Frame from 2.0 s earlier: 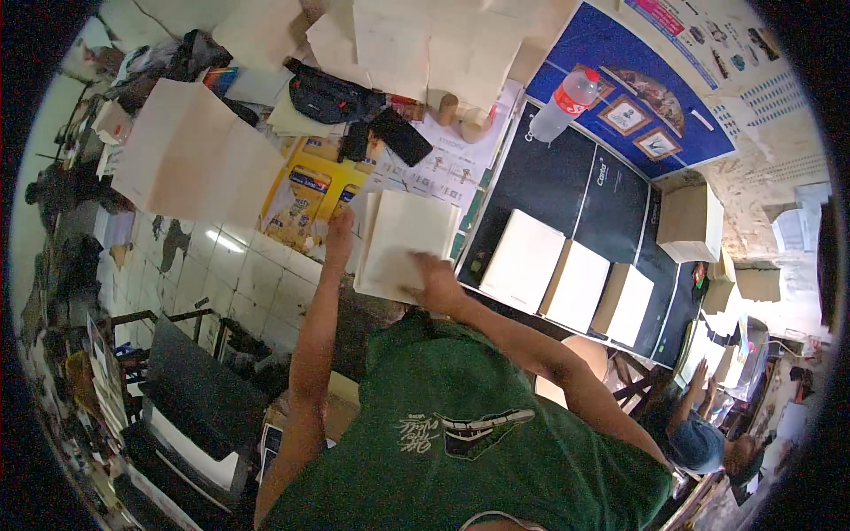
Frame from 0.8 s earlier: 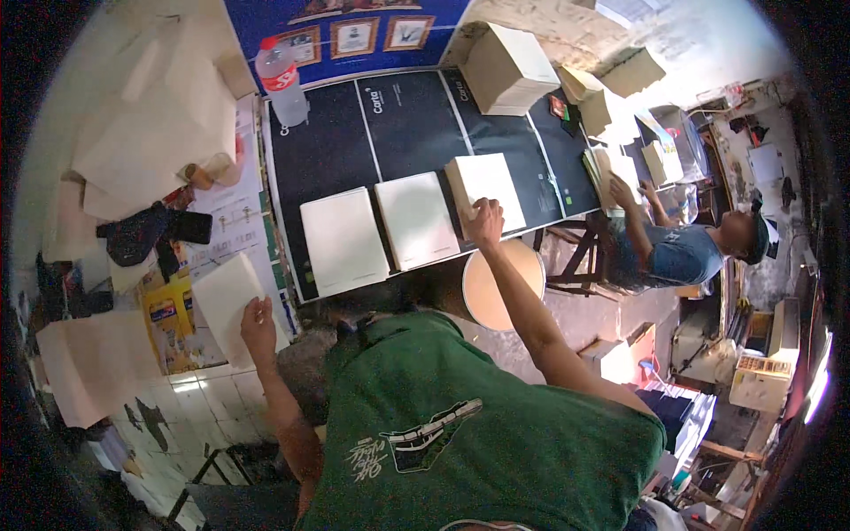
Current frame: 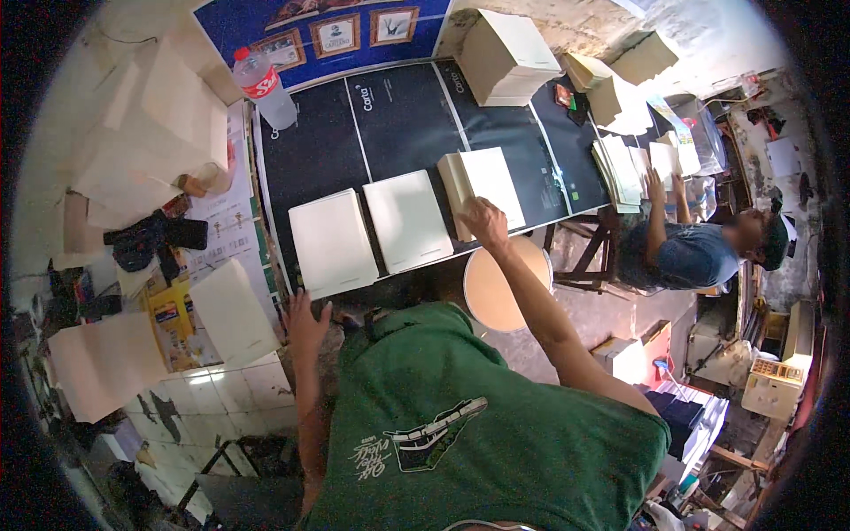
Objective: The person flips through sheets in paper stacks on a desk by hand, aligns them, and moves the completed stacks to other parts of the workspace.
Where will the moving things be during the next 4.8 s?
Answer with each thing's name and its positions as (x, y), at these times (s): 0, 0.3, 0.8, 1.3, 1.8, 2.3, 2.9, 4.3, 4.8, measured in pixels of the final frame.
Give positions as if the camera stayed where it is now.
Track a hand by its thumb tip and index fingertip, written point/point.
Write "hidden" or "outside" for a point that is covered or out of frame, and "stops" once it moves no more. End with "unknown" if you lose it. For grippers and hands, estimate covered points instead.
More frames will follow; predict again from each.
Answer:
bundle of cream paper sheets: (489, 187) (490, 188) (490, 188) (490, 187) (489, 189) (486, 189) (400, 232) (230, 316) (226, 311)
left hand: (328, 305)/(304, 291) (335, 307)/(313, 293) (320, 301)/(302, 292) (325, 299)/(307, 290) (361, 276)/(347, 259) (394, 278)/(397, 255) (394, 279)/(396, 263) (206, 307)/(199, 300) (232, 330)/(229, 328)
right hand: (464, 214)/(468, 201) (477, 213)/(475, 194) (465, 213)/(472, 195) (469, 216)/(471, 194) (465, 215)/(472, 195) (476, 218)/(473, 190) (426, 273)/(419, 239) (239, 295)/(252, 263) (245, 338)/(260, 322)

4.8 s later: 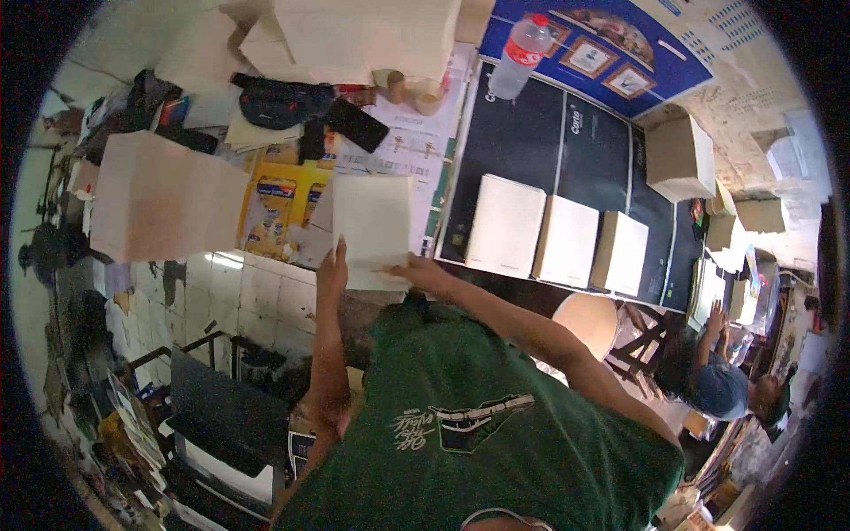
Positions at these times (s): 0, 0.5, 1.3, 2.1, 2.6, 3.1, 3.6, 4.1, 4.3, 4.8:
bundle of cream paper sheets: (627, 254) (627, 254) (632, 250) (629, 249) (630, 250) (633, 250) (573, 247) (517, 230) (522, 235) (381, 226)
left hand: (338, 249)/(329, 244) (368, 240)/(347, 231) (434, 249)/(417, 236) (432, 256)/(413, 242) (435, 256)/(416, 242) (545, 282)/(556, 251) (544, 288)/(552, 276) (472, 272)/(480, 262) (477, 264)/(477, 250) (288, 230)/(280, 220)
right hand: (386, 269)/(393, 258) (600, 239)/(608, 243) (600, 253)/(612, 240) (601, 255)/(614, 238) (602, 255)/(614, 239) (614, 261)/(625, 243) (559, 290)/(576, 258) (514, 271)/(512, 240) (520, 265)/(515, 236) (371, 287)/(360, 243)

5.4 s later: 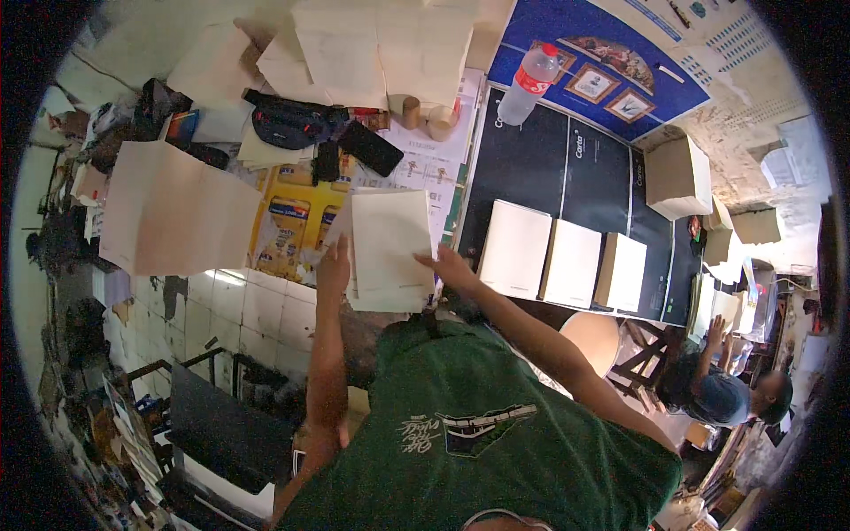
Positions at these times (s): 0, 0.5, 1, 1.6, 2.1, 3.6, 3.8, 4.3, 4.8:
bundle of cream paper sheets: (627, 272) (627, 272) (627, 272) (634, 273) (634, 274) (637, 273) (602, 261) (587, 275) (530, 265)
left hand: (356, 250)/(340, 240) (365, 264)/(345, 254) (476, 280)/(461, 259) (495, 304)/(483, 276) (495, 303)/(484, 276) (548, 300)/(559, 273) (539, 308)/(546, 297) (542, 306)/(550, 265) (510, 294)/(510, 285)
right hand: (408, 258)/(419, 246) (557, 252)/(569, 246) (606, 277)/(614, 281) (603, 278)/(615, 265) (604, 280)/(615, 266) (618, 284)/(632, 267) (591, 287)/(599, 267) (587, 312)/(592, 289) (527, 300)/(529, 274)

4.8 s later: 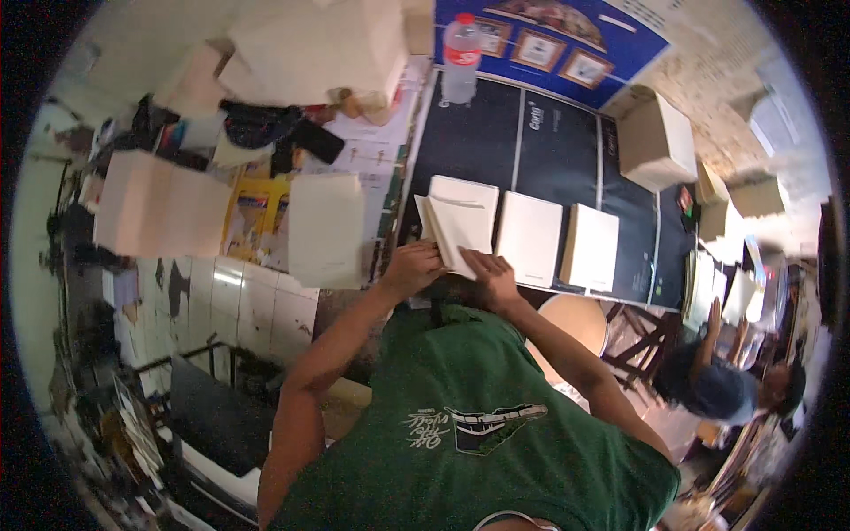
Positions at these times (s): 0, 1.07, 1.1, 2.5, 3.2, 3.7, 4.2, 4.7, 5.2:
bundle of cream paper sheets: (454, 234) (332, 228) stops
bundle of cream paper sheets: (594, 248) (594, 248) (594, 248) (594, 248) (600, 251) (599, 250) (600, 252) (602, 252) (521, 242)
left hand: (442, 267)/(442, 257) (305, 195)/(295, 188) (304, 203)/(295, 196) (413, 262)/(410, 247) (418, 266)/(413, 249) (426, 268)/(420, 251) (426, 269)/(422, 253) (503, 279)/(512, 247) (490, 284)/(496, 274)
right hand: (467, 275)/(462, 246) (329, 198)/(359, 189) (332, 208)/(360, 199) (577, 258)/(588, 257) (573, 257)/(583, 250) (568, 259)/(583, 241) (570, 259)/(584, 241) (585, 260)/(593, 246) (507, 279)/(524, 253)

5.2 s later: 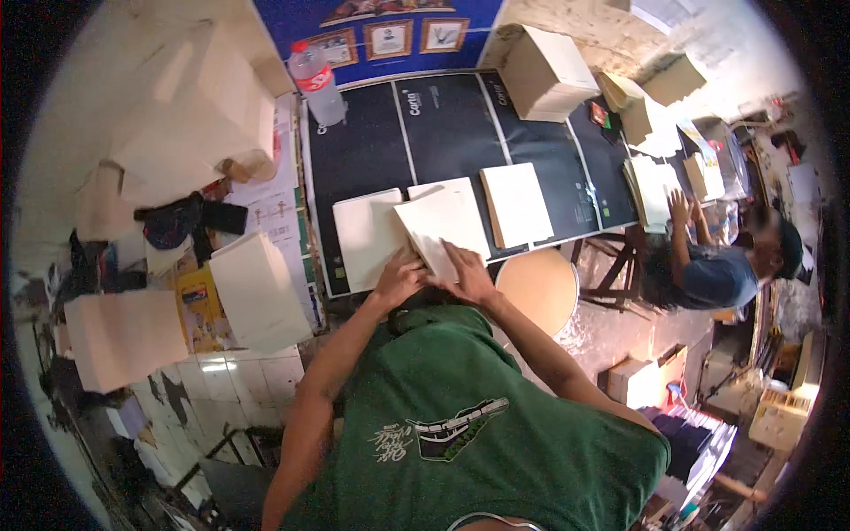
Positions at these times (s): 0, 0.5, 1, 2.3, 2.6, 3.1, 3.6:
bundle of cream paper sheets: (442, 230) (396, 207) (335, 224) (258, 289) stops
left hand: (429, 281)/(431, 270) (362, 303)/(367, 279) (299, 296)/(288, 285) (228, 284)/(211, 279) (303, 283)/(285, 269) (395, 290)/(372, 265) (395, 292)/(373, 266)
right hand: (440, 272)/(447, 239) (434, 250)/(415, 220) (376, 246)/(348, 225) (495, 220)/(517, 214) (503, 218)/(517, 216) (503, 218)/(510, 203) (508, 216)/(511, 202)

